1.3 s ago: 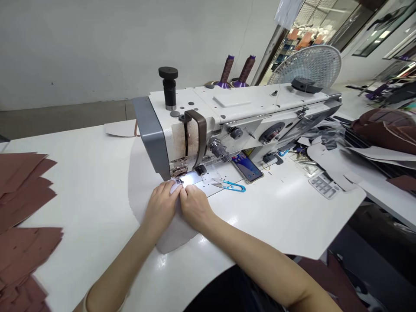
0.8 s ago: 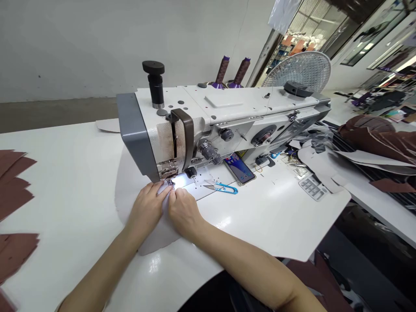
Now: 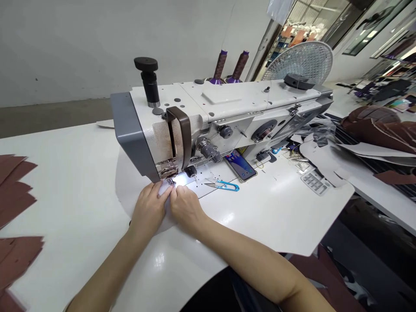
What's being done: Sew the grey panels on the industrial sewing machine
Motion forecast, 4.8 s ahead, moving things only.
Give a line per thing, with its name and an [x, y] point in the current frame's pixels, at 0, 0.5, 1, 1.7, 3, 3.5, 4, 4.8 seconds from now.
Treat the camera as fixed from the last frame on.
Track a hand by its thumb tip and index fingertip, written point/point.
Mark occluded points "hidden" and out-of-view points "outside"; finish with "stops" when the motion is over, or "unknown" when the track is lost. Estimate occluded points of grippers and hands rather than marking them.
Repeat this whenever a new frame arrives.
grey fabric panel with brown reverse: [128, 178] [128, 173] [127, 170] [126, 162] [151, 183] hidden hidden [128, 147]
left hand: [161, 197]/[172, 187] [163, 197]/[172, 187] [164, 198]/[171, 192] [154, 195]/[164, 184] [154, 189]/[143, 178] unknown
right hand: [177, 197]/[172, 195] [177, 196]/[173, 197] [176, 195]/[173, 198] [176, 193]/[173, 196] [169, 200]/[170, 201] [169, 202]/[170, 203] [168, 203]/[169, 207] [164, 210]/[165, 210]

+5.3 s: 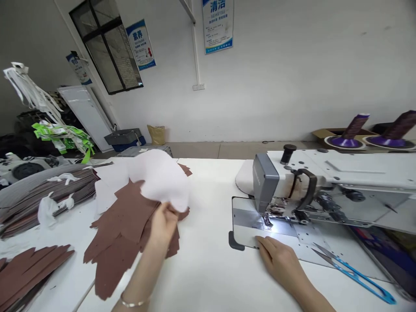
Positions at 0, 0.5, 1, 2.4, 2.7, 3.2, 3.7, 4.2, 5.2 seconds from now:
grey fabric panel with brown reverse: [158, 178] [234, 227] [223, 216] [218, 213] stops
left hand: [170, 201]/[170, 197] [253, 277]/[253, 301] [256, 237]/[261, 227] [257, 232]/[271, 228] [259, 233]/[271, 229] [255, 231]/[271, 229] [257, 231]/[270, 229] [258, 228]/[270, 225] [261, 227]/[270, 225]
right hand: [261, 241]/[254, 239] [265, 253]/[264, 257] [277, 249]/[276, 247] [275, 242]/[270, 242] [273, 243]/[268, 238] [274, 244]/[268, 238] [273, 244]/[268, 242] [276, 240]/[270, 239] [275, 237]/[269, 236]

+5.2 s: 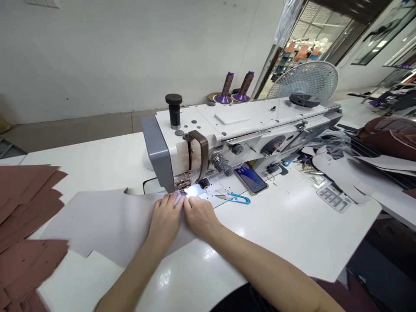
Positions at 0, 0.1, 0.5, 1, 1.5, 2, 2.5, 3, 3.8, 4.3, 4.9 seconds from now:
grey fabric panel with brown reverse: [118, 225] [118, 225] [116, 226] [116, 225] [115, 224] [116, 221] [118, 204] [117, 190] [122, 175] [126, 168] [125, 169]
left hand: [176, 207]/[184, 198] [174, 207]/[184, 198] [175, 209]/[182, 200] [174, 209]/[182, 200] [176, 208]/[182, 199] [176, 209]/[178, 198] [176, 209]/[178, 200] [178, 212]/[184, 202] [174, 210]/[182, 201] [168, 205]/[178, 195] [168, 205]/[179, 195]

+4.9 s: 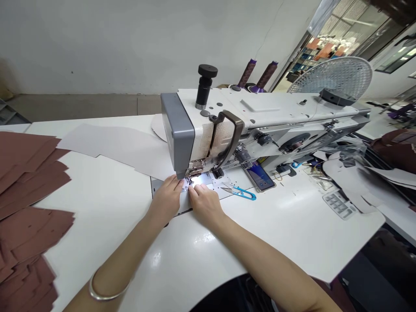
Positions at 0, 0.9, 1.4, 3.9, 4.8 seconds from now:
grey fabric panel with brown reverse: [133, 149] [128, 177] [128, 176] [177, 246] [178, 231]
left hand: [174, 190]/[186, 182] [183, 189]/[184, 191] [181, 189]/[188, 188] outside [182, 193]/[191, 186]

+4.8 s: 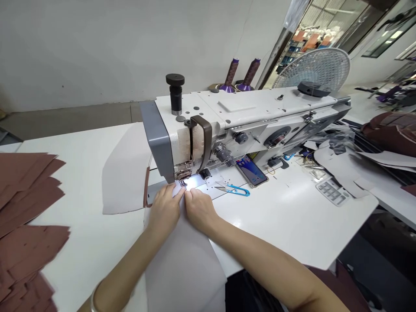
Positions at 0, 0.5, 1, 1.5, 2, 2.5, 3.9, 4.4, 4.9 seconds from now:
grey fabric panel with brown reverse: [174, 234] [175, 237] [173, 240] [175, 239] [175, 237] [173, 235] [149, 195] [147, 187] [147, 186]

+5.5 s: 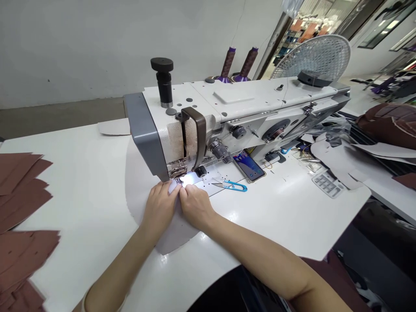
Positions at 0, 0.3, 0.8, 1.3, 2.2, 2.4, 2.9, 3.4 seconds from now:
grey fabric panel with brown reverse: [140, 184] [140, 182] [137, 178] [137, 174] [137, 170] [137, 168] [136, 160] [136, 158]

